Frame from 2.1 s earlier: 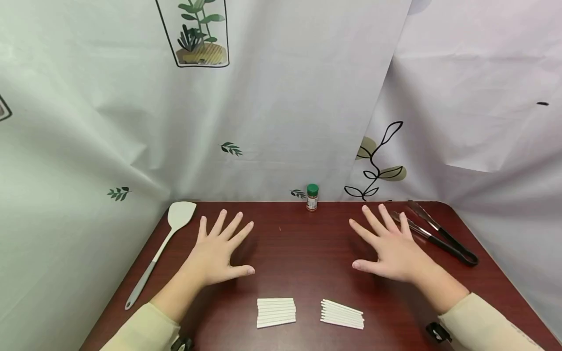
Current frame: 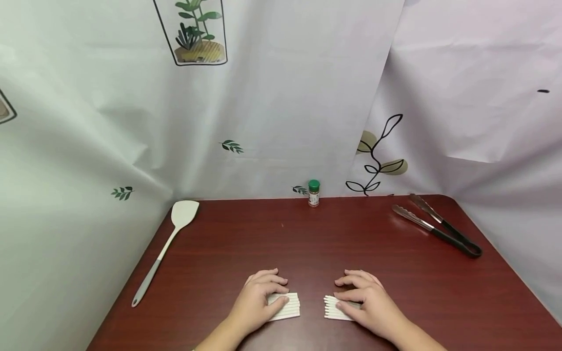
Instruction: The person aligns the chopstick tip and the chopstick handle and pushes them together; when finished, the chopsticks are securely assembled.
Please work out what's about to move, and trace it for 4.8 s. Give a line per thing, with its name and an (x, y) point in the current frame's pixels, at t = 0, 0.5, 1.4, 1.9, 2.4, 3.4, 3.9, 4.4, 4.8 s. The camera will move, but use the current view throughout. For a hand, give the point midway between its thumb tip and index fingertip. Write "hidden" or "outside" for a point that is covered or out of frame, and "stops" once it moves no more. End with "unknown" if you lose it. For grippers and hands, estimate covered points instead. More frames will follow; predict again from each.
white chopstick handle: (280, 294) (279, 294) (278, 286) (292, 299) (303, 313) stops
white chopstick tip: (342, 299) (344, 300) (348, 289) (337, 303) (332, 314) stops
left hand: (283, 301) (283, 301) (281, 289) (296, 302) (306, 318) (308, 324) stops
right hand: (332, 307) (335, 307) (335, 290) (323, 309) (318, 324) stops

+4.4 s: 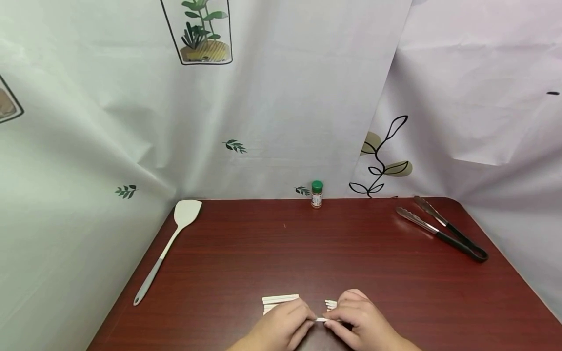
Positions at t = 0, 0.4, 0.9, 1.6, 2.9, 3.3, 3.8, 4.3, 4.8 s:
white chopstick handle: (306, 319) (305, 318) (306, 320) (301, 301) (278, 271) (272, 258) (273, 264) stops
white chopstick tip: (334, 320) (333, 319) (334, 320) (335, 293) (286, 237) (279, 227) (276, 235) (273, 240) (274, 240)
white chopstick handle: (280, 296) (280, 296) (280, 296) hidden (275, 280) stops
left hand: (312, 327) (313, 326) (314, 328) (304, 308) (277, 283) (270, 271) (271, 277) stops
right hand: (320, 326) (321, 326) (320, 327) (333, 300) (282, 228) (275, 220) (269, 234) (267, 239) (266, 239)

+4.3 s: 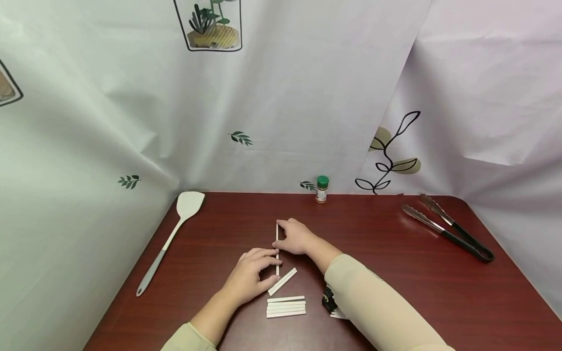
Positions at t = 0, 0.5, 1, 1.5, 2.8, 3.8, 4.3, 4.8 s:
white chopstick handle: (282, 280) (282, 280) (282, 280) (282, 280) (285, 282) (292, 294) (297, 302) (299, 301)
white chopstick tip: hidden hidden hidden (349, 301) (349, 301) (349, 301) (353, 306) (357, 284)
left hand: (276, 274) (275, 275) (274, 274) (277, 272) (288, 283) (293, 298) (297, 306) (301, 304)
right hand: (271, 234) (270, 234) (271, 235) (298, 274) (340, 296) (339, 310) (344, 316) (345, 290)

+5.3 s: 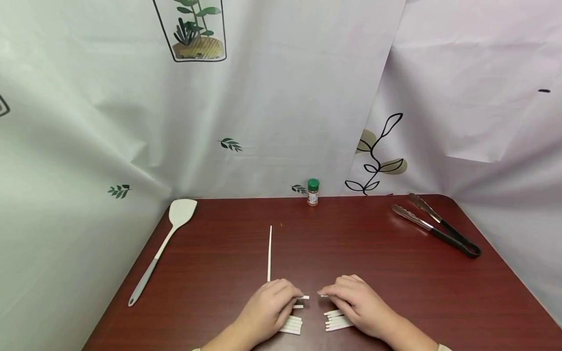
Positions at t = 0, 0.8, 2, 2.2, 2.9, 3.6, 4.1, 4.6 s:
white chopstick handle: (293, 299) (299, 304) (302, 305) (302, 306) (302, 309) (304, 302) (317, 298) (300, 288)
white chopstick tip: (335, 296) (332, 304) (334, 304) (335, 304) (331, 309) (336, 285) (329, 262) (304, 251)
left hand: (297, 301) (304, 310) (303, 313) (304, 313) (309, 318) (306, 314) (315, 326) (300, 303)
right hand: (321, 300) (316, 308) (316, 309) (316, 309) (311, 316) (329, 293) (323, 258) (300, 242)

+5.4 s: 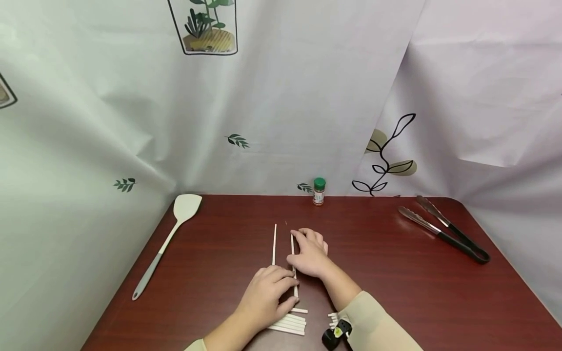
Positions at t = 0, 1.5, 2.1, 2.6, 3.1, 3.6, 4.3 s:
white chopstick handle: (295, 280) (286, 264) stops
white chopstick tip: (292, 247) (286, 237) stops
left hand: (293, 294) (282, 280) (284, 280) (291, 286) (294, 293) (294, 299) (294, 312)
right hand: (286, 246) (280, 250) (280, 247) (290, 262) (307, 285) (332, 293) (330, 321)

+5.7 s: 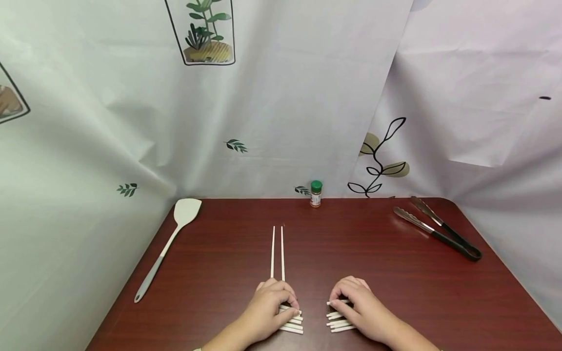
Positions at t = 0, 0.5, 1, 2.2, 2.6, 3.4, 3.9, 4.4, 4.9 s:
white chopstick handle: (286, 308) (285, 302) (287, 296) (297, 308) (298, 310) (298, 310) (300, 311) stops
white chopstick tip: (342, 301) (346, 297) (346, 300) (333, 314) stops
left hand: (294, 317) (293, 308) (294, 300) (302, 315) (303, 318) (303, 317) (304, 319) stops
right hand: (328, 310) (330, 301) (331, 305) (315, 319) stops

